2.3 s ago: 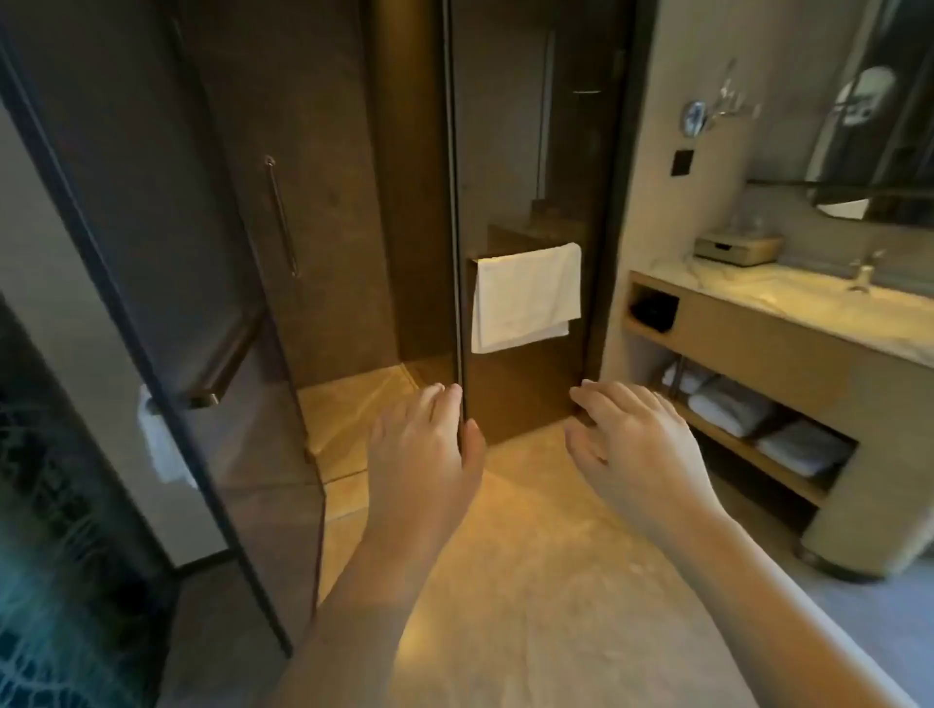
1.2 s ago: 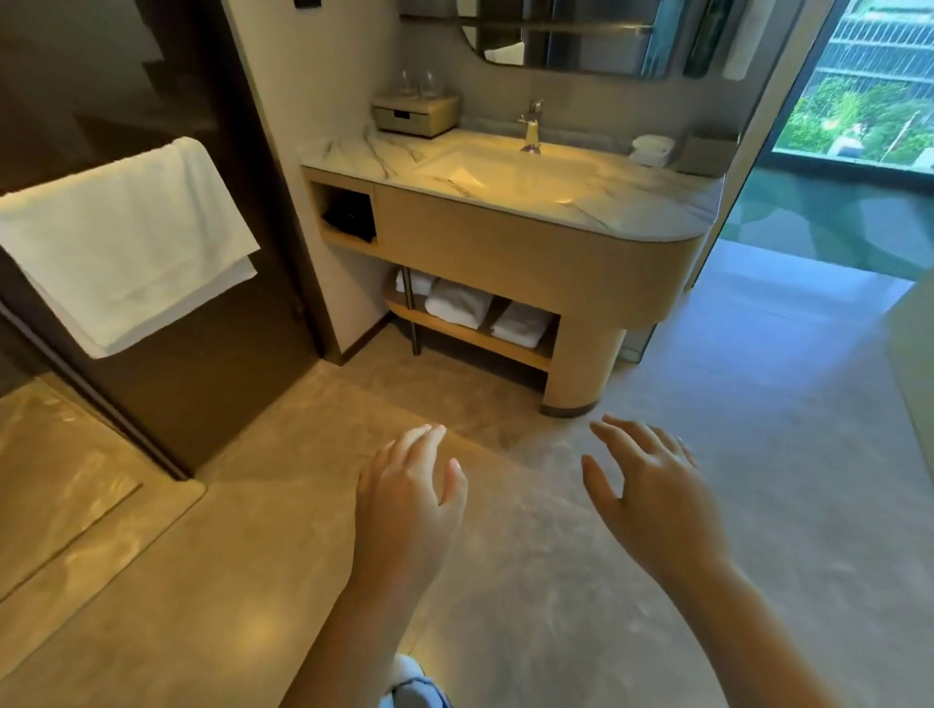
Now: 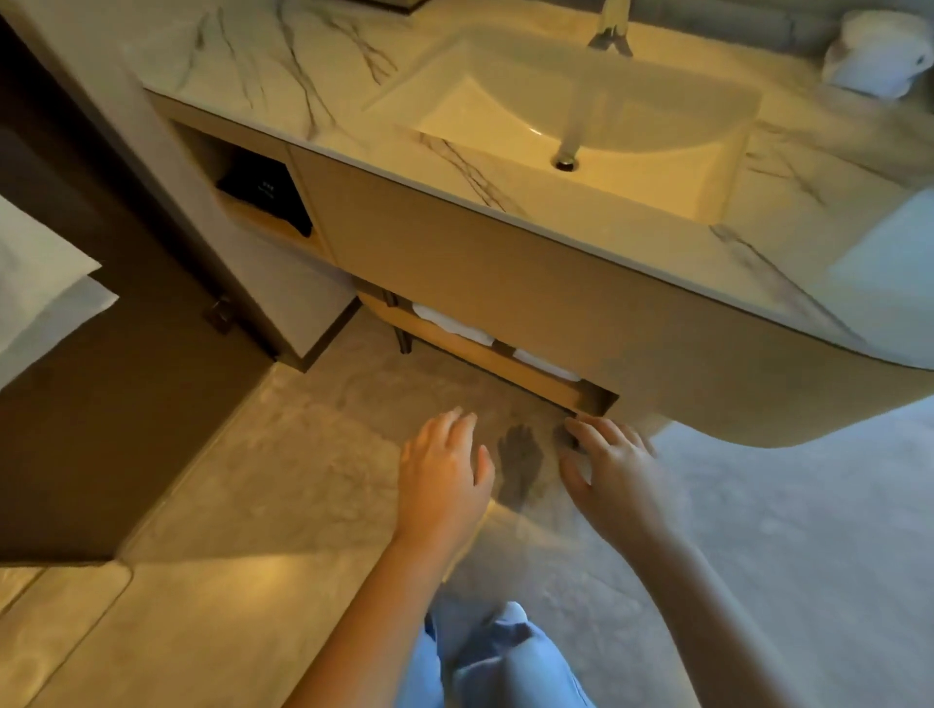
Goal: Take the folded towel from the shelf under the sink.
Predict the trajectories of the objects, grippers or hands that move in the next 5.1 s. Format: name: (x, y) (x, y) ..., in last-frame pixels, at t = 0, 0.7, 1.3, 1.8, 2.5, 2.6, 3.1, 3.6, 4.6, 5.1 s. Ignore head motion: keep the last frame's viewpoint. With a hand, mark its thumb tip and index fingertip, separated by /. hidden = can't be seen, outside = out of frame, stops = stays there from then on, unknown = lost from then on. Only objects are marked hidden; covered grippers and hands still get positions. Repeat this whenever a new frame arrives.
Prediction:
white towel: (546, 365) (546, 365) (546, 365) (546, 365) (546, 341) (545, 344) (524, 375) (526, 376) (483, 404) (400, 415)
left hand: (483, 443)/(472, 409) (471, 386)/(468, 368) (507, 373)/(504, 359) (511, 373)/(509, 359) (508, 373)/(507, 359) (507, 373)/(506, 358) (504, 379)/(496, 358) (510, 378)/(503, 360) (458, 413)/(455, 390) (377, 432)/(363, 409)
right hand: (562, 456)/(566, 435) (502, 412)/(507, 389) (530, 386)/(536, 371) (537, 372)/(546, 351) (546, 359)/(547, 358) (546, 361)/(547, 360) (519, 412)/(521, 404) (545, 398)/(562, 385) (500, 420)/(520, 404) (428, 424)/(442, 400)

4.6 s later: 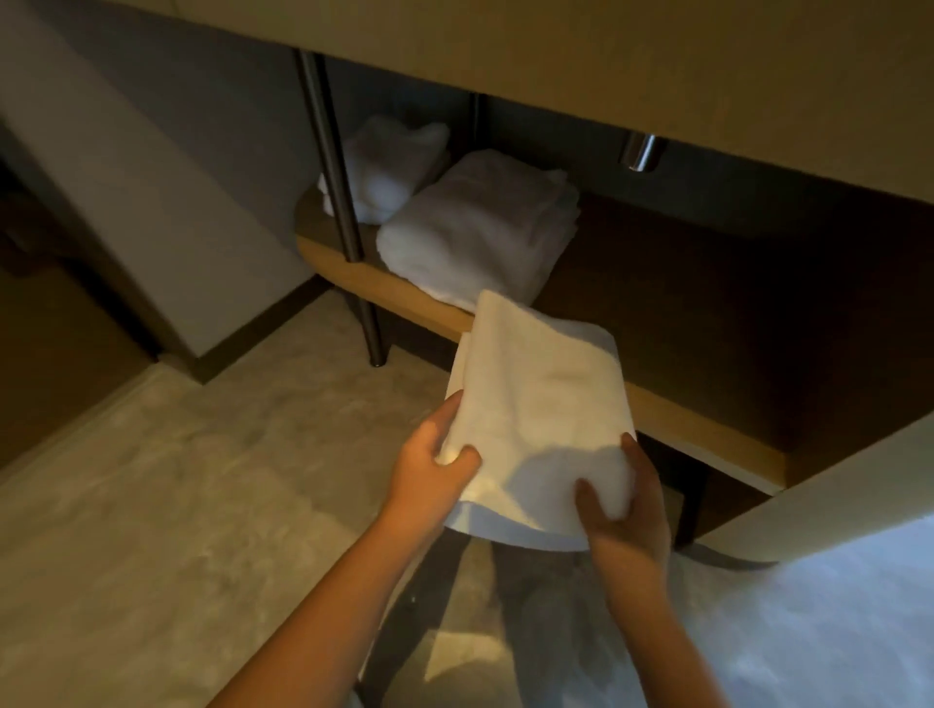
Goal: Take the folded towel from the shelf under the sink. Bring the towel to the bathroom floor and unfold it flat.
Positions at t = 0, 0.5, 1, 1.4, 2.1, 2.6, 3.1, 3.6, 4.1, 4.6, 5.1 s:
white towel: (540, 420) (24, 358) hidden hidden hidden hidden hidden hidden hidden hidden hidden
left hand: (469, 449)/(466, 391) (201, 471)/(174, 392) unknown
right hand: (570, 473)/(616, 436) (381, 457)/(433, 388) unknown

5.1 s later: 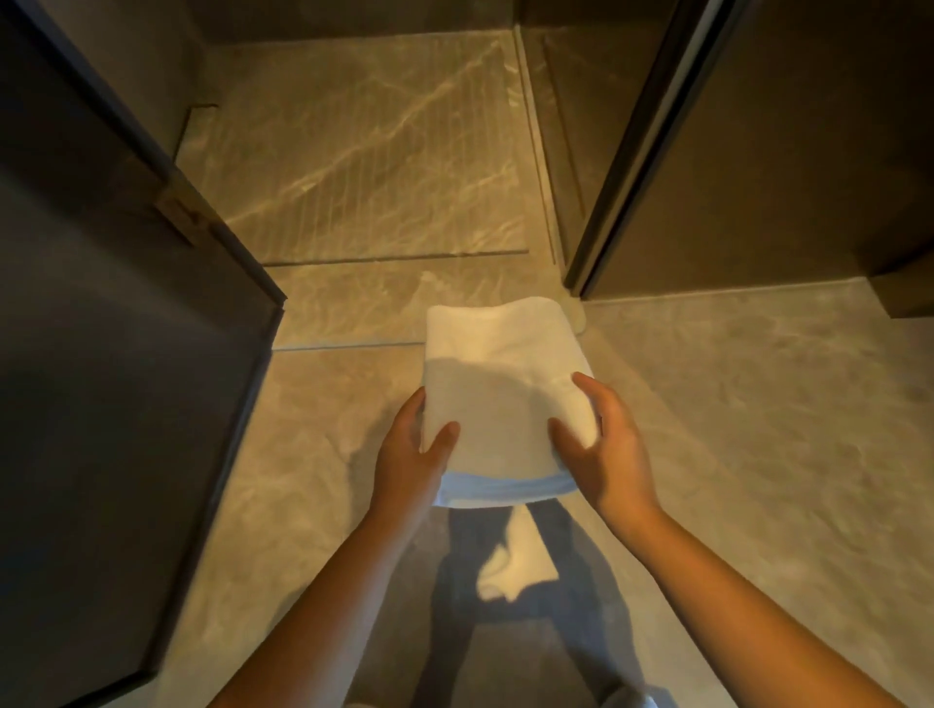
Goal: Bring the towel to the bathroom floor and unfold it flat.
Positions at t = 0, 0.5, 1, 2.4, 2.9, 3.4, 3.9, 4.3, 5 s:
white towel: (505, 400) (494, 409) (490, 434) (495, 440) (543, 440) stops
left hand: (453, 418)/(433, 381) (465, 423)/(449, 399) (456, 459)/(451, 446) (457, 463)/(459, 442) (459, 461)/(460, 437) (457, 465)/(456, 442) (455, 468)/(459, 440) (458, 470)/(463, 443) (459, 463)/(467, 447)
right hand: (551, 417)/(573, 372) (525, 423)/(538, 392) (522, 469)/(533, 441) (517, 442)/(513, 436) (646, 447)/(647, 431) (538, 459)/(539, 442) (460, 461)/(473, 438) (478, 456)/(476, 441) (576, 444)/(569, 428)

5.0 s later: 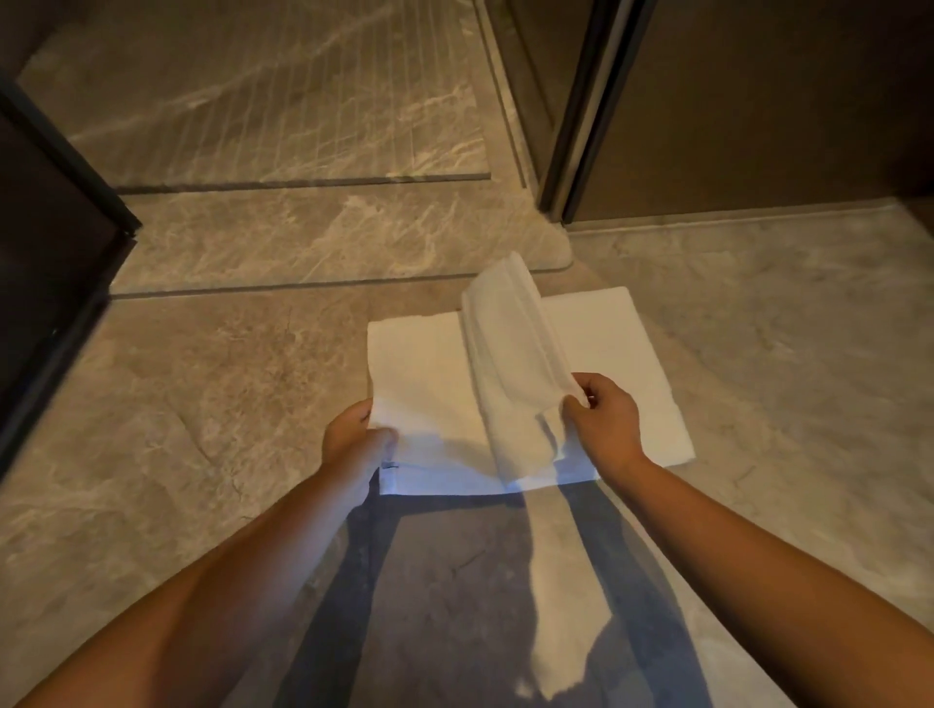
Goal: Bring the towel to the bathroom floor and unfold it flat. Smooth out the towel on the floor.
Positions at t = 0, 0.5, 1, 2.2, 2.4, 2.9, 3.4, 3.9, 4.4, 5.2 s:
white towel: (518, 391) (387, 434) (323, 471) (473, 461) (473, 461) (473, 461) (473, 461) (473, 461) (471, 449) (470, 454)
left hand: (390, 444)/(402, 417) (216, 463)/(222, 431) (302, 485)/(283, 434) (444, 495)/(435, 460) (405, 511)/(395, 468) (364, 537)/(349, 474) (353, 548)/(351, 492) (346, 538)/(348, 561) (342, 595)/(336, 555) (294, 511)/(298, 509)
right hand: (573, 402)/(560, 379) (506, 417)/(490, 395) (472, 438)/(454, 420) (686, 486)/(685, 466) (582, 511)/(582, 468) (546, 514)/(557, 447) (535, 543)/(522, 478) (542, 564)/(518, 520) (508, 496)/(496, 484) (615, 487)/(604, 474)

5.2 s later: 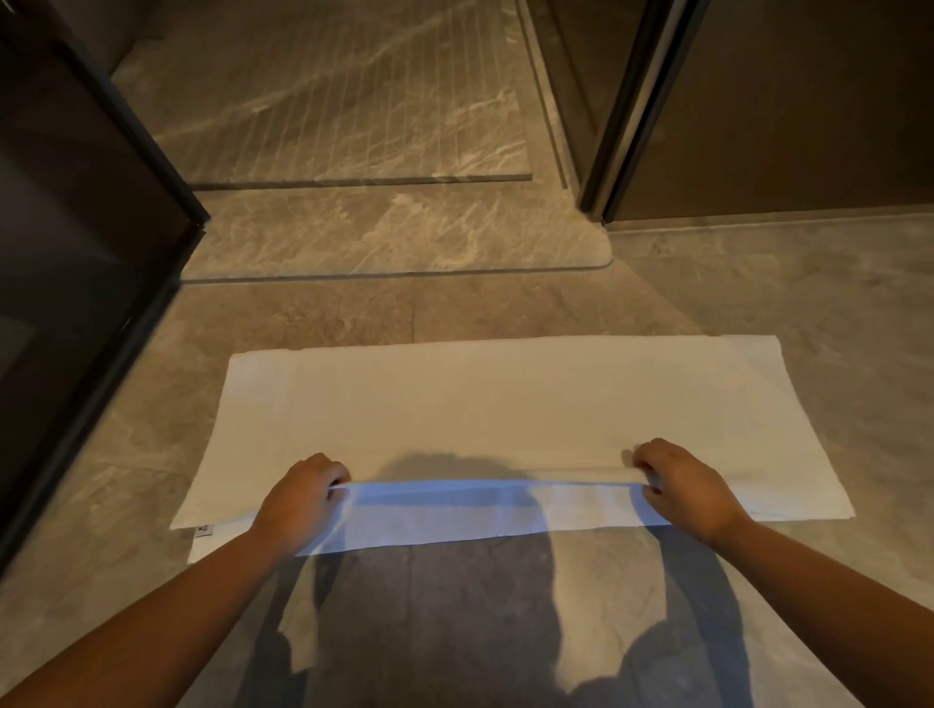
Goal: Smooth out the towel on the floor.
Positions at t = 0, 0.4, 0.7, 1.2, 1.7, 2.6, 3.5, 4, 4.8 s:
white towel: (511, 435) (509, 440) (510, 436) (534, 305) (534, 64) (486, 135) (465, 368) (468, 419) (466, 453)
left hand: (341, 482)/(344, 482) (318, 457)/(320, 461) (286, 341)/(280, 351) outside outside outside (279, 444)/(275, 455) (282, 558)/(282, 562) (341, 590)/(299, 488)
right hand: (651, 478)/(639, 465) (693, 446)/(682, 440) (754, 360)/(736, 354) outside outside outside (675, 396)/(673, 405) (675, 519)/(686, 528) (567, 552)/(581, 464)

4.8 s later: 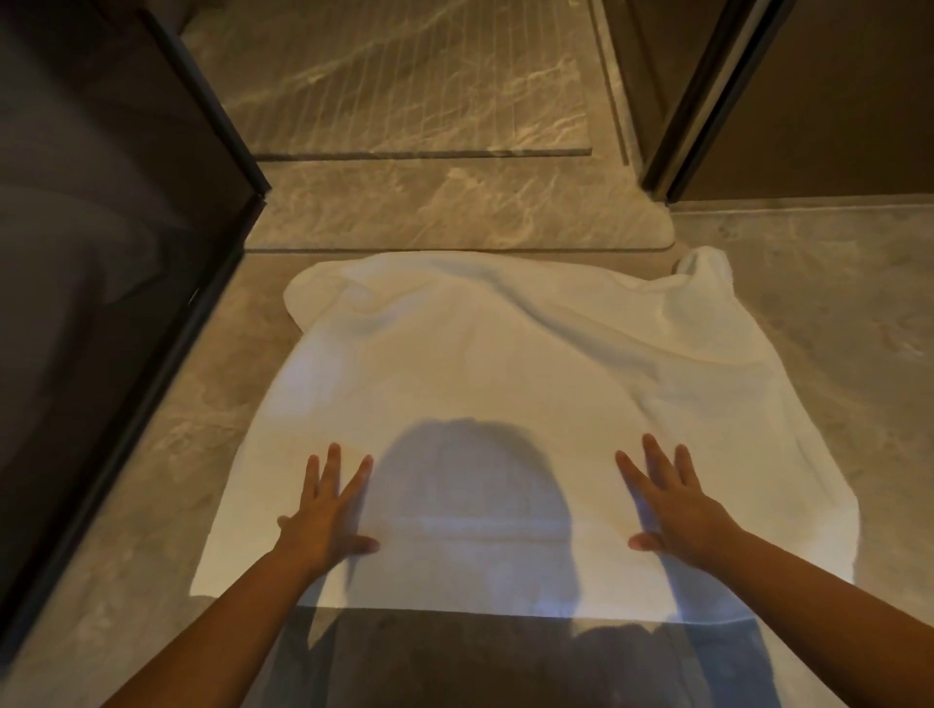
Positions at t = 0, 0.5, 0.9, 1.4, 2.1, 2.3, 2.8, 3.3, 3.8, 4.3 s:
white towel: (518, 431) (510, 455) (488, 448) (451, 428) (446, 419) (451, 409) (491, 430) stops
left hand: (395, 551)/(355, 453) (361, 605)/(326, 498) (336, 499)/(309, 427) (336, 511)/(299, 410) (335, 506)/(302, 409) (335, 508)/(300, 408) (337, 503)/(299, 405) (349, 499)/(305, 398) (548, 389)/(530, 312) (634, 458)/(623, 359)
right hand: (622, 535)/(633, 450) (519, 522)/(506, 422) (467, 480)/(465, 393) (293, 333)/(287, 323) (294, 298)/(302, 296) (289, 307)/(299, 286) (336, 372)/(343, 320) (555, 401)/(555, 344) (683, 420)/(685, 364) (739, 393)/(758, 356)

